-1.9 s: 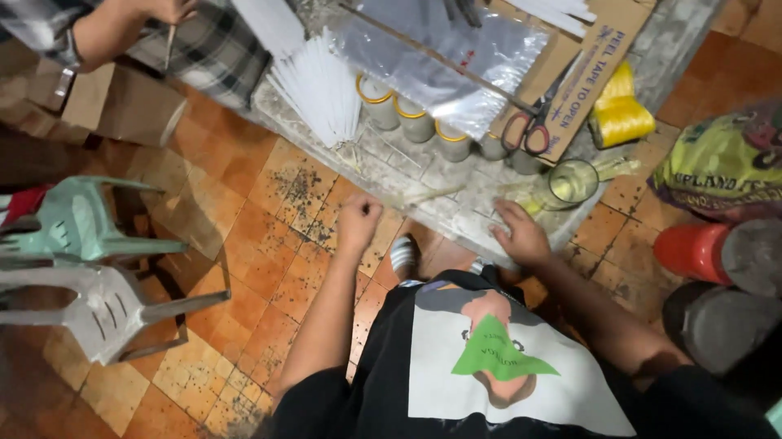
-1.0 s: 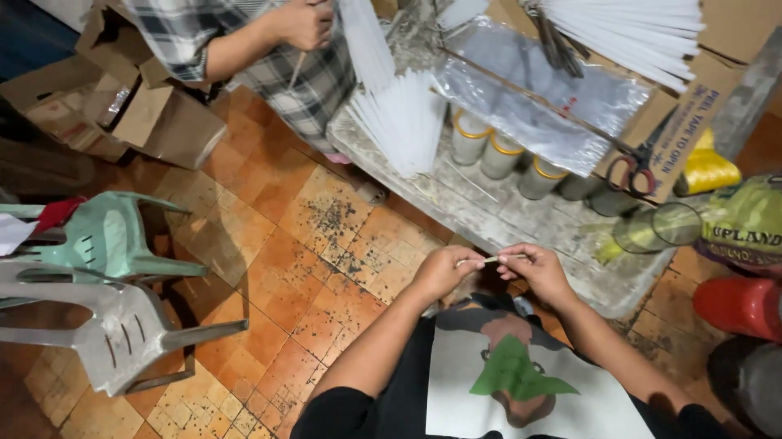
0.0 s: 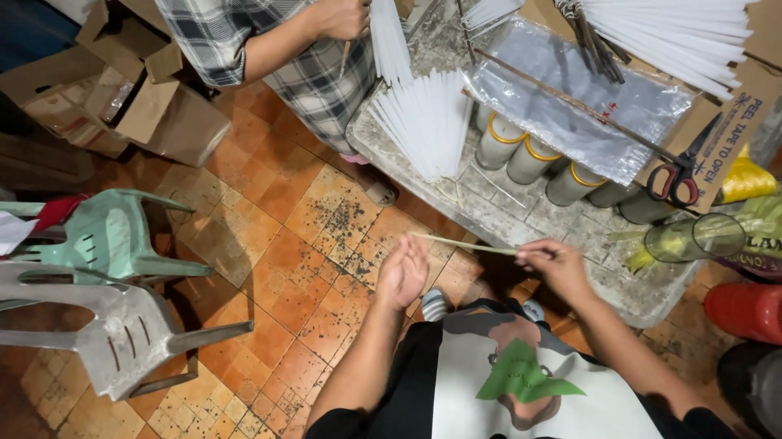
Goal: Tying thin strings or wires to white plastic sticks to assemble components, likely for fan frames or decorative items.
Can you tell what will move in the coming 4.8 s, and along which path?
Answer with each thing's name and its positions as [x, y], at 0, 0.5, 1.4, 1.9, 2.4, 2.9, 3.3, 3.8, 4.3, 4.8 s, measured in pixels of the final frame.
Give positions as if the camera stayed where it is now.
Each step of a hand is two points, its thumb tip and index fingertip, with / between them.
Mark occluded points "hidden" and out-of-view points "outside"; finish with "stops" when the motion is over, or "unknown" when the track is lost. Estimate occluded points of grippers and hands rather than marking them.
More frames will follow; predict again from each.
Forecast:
thin yellow string: [470, 246] [450, 267] [411, 306] hidden hidden hidden [511, 273] [556, 261] [555, 264] [544, 264]
thin metal wire needle: [499, 187] [499, 187] [499, 187] [483, 176] [498, 200] [534, 222] [569, 227] [583, 225] [577, 230] [570, 231]
left hand: [406, 237]/[408, 240] [506, 267]/[508, 253] [487, 274]/[481, 270] [436, 286]/[431, 286] [445, 279]/[439, 277] [527, 208]/[524, 205] [565, 196]/[561, 193] [568, 199]/[568, 200] [563, 204]/[564, 203] [561, 207]/[560, 199]
right hand: [521, 256]/[523, 244] [486, 280]/[483, 277] [510, 252]/[504, 247] [496, 197]/[494, 190] [513, 216]/[517, 214] [553, 239]/[545, 226] [584, 246]/[581, 231] [593, 252]/[590, 237] [585, 254]/[585, 238] [583, 254]/[580, 240]

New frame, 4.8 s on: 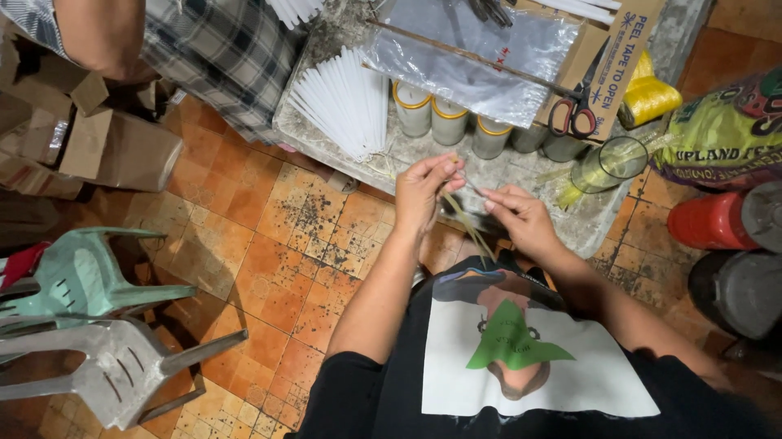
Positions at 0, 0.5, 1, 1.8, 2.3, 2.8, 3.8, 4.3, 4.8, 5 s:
thin yellow string: [464, 219] [442, 192] [464, 202] [478, 181] stops
thin metal wire needle: [468, 184] [459, 188] [481, 189] [502, 172] stops
tied bundle of white sticks: [343, 102] [343, 102] [343, 102] [343, 102] [343, 102] [340, 105] [333, 93] [447, 134] [653, 22] [551, 47]
long bare brown rod: [474, 57] [474, 57] [474, 57] [474, 57] [474, 57] [452, 57] [681, 68] outside outside outside
left hand: [453, 162]/[453, 154] [436, 140]/[437, 131] [403, 213]/[406, 199] [398, 198]/[401, 199] [389, 174]/[385, 176] [377, 170]/[373, 164] [274, 51]/[272, 41] outside outside outside
right hand: [486, 204]/[481, 190] [495, 205]/[486, 199] [509, 192]/[496, 184] [498, 219]/[492, 206] [528, 182]/[532, 178] [511, 97]/[501, 73] [643, 158]/[645, 143] [715, 218]/[720, 204] [753, 249]/[762, 236] [745, 253]/[751, 236]

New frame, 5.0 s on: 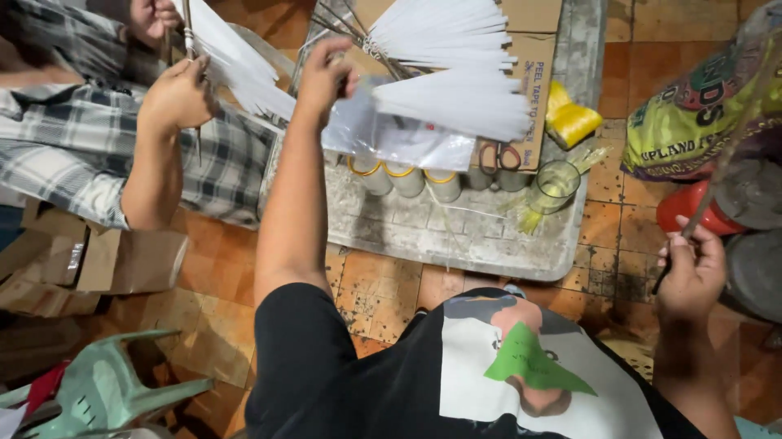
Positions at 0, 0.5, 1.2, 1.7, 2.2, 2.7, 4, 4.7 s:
tied bundle of white sticks: [462, 102] [455, 119] [446, 115] [446, 115] [446, 115] [444, 117] [455, 104] [454, 103]
long bare brown rod: [723, 165] [598, 172] [421, 175] [321, 210] [341, 166] hidden hidden hidden
left hand: [347, 71]/[349, 45] [340, 120]/[337, 106] [465, 251]/[463, 242] [350, 277]/[353, 279] [316, 177]/[317, 168] [357, 123]/[353, 111] [477, 107]/[478, 104] [476, 107]/[478, 105]
right hand: [680, 240]/[680, 223] [605, 227]/[605, 210] [452, 239]/[449, 225] [459, 197]/[454, 175] [513, 153]/[515, 143] [514, 107]/[522, 96] [517, 94]/[518, 85] [516, 97]/[516, 86]

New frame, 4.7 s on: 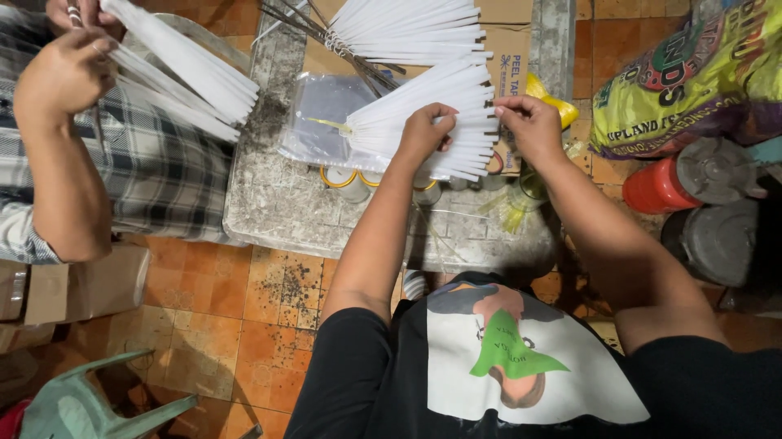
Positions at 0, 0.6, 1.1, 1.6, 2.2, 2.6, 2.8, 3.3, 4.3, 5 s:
red and black scissors: [494, 160] [494, 160] [494, 160] [494, 160] [494, 160] hidden hidden hidden [500, 155] [523, 124]
left hand: [453, 119]/[455, 116] [458, 117]/[463, 114] [466, 117]/[467, 114] [468, 117]/[468, 116] [367, 135]/[375, 139] [332, 133]/[332, 139] [334, 113]/[343, 125] [304, 120]/[312, 116] [367, 216]/[367, 215] [429, 246]/[430, 246]
right hand: [495, 110]/[495, 98] [495, 110]/[496, 98] [494, 109]/[494, 98] [491, 109]/[493, 100] [499, 117]/[513, 83] [412, 159]/[408, 116] [394, 167]/[386, 117] [385, 163]/[386, 110] [503, 152]/[502, 152] [553, 140]/[552, 133]

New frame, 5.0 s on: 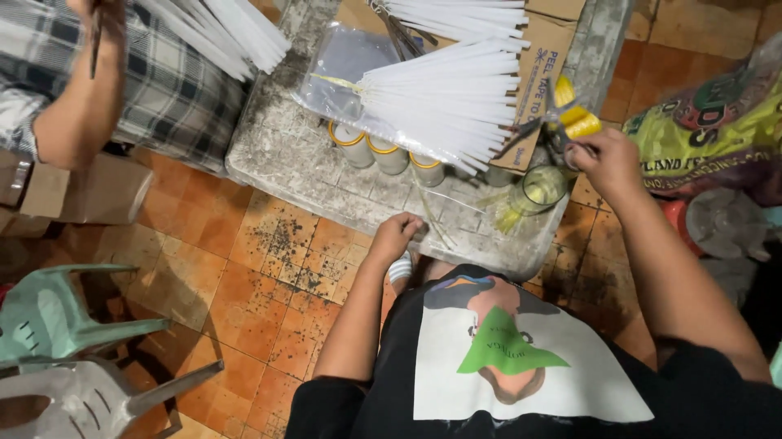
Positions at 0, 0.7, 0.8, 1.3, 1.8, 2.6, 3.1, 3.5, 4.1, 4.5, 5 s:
tied bundle of white sticks: [446, 98] [446, 98] [446, 98] [446, 98] [447, 104] [418, 109] [478, 82] [467, 49] [427, 86] stops
red and black scissors: [546, 122] [471, 199] [456, 207] [522, 187] [529, 124] hidden hidden hidden [519, 107] stops
wooden rod with hanging white sticks: [250, 30] [250, 30] [250, 30] [250, 30] [250, 30] [250, 30] [250, 30] [250, 30] [250, 30] [250, 30] [290, 141]
left hand: [422, 224]/[423, 224] [480, 194]/[474, 177] [460, 206]/[457, 187] [515, 194]/[518, 178] [353, 71]/[358, 96] outside/[450, 1] outside outside [324, 86]/[323, 87] [267, 152]/[296, 135] [289, 156]/[290, 142]
right hand: [572, 146]/[573, 139] [487, 220]/[485, 211] [479, 241]/[476, 219] [504, 208]/[504, 190] [530, 125]/[536, 105] [405, 84]/[425, 53] [455, 63]/[473, 24] [396, 63]/[398, 19] [387, 124]/[365, 97] [390, 139]/[370, 108] [421, 135]/[387, 116]

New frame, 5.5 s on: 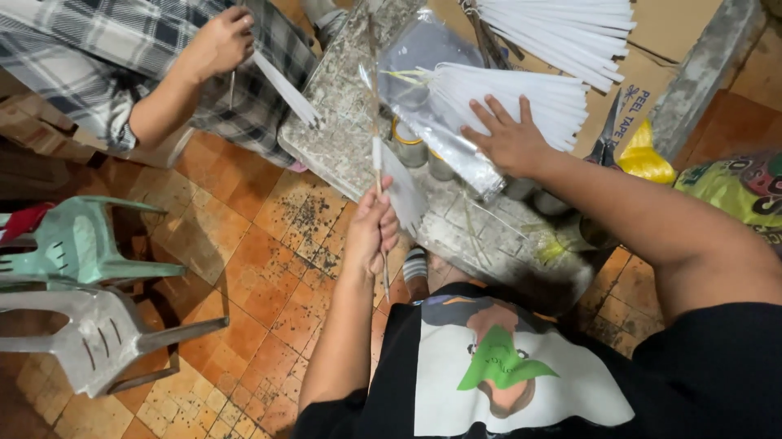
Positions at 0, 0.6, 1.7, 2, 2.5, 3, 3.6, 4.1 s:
thin metal wire needle: [499, 219] [499, 219] [499, 219] [499, 219] [470, 228] [466, 262] hidden hidden
tied bundle of white sticks: [511, 107] [513, 107] [526, 90] [528, 88] [518, 97] stops
wooden rod with hanging white sticks: [391, 177] [414, 175] [420, 172] [432, 178] [434, 196] [417, 232] [402, 333] [505, 349]
left hand: [385, 196]/[390, 179] [417, 206]/[420, 188] [422, 209]/[425, 191] [432, 209]/[432, 190] [418, 210]/[417, 193] [379, 221]/[382, 201] [361, 245]/[381, 225] [439, 239]/[423, 235]
right hand: [484, 149]/[463, 131] [488, 151]/[464, 125] [505, 130]/[476, 109] [500, 132]/[486, 100] [495, 235]/[490, 232] [497, 300]/[487, 280] [507, 260]/[506, 252] [590, 292]/[619, 304]

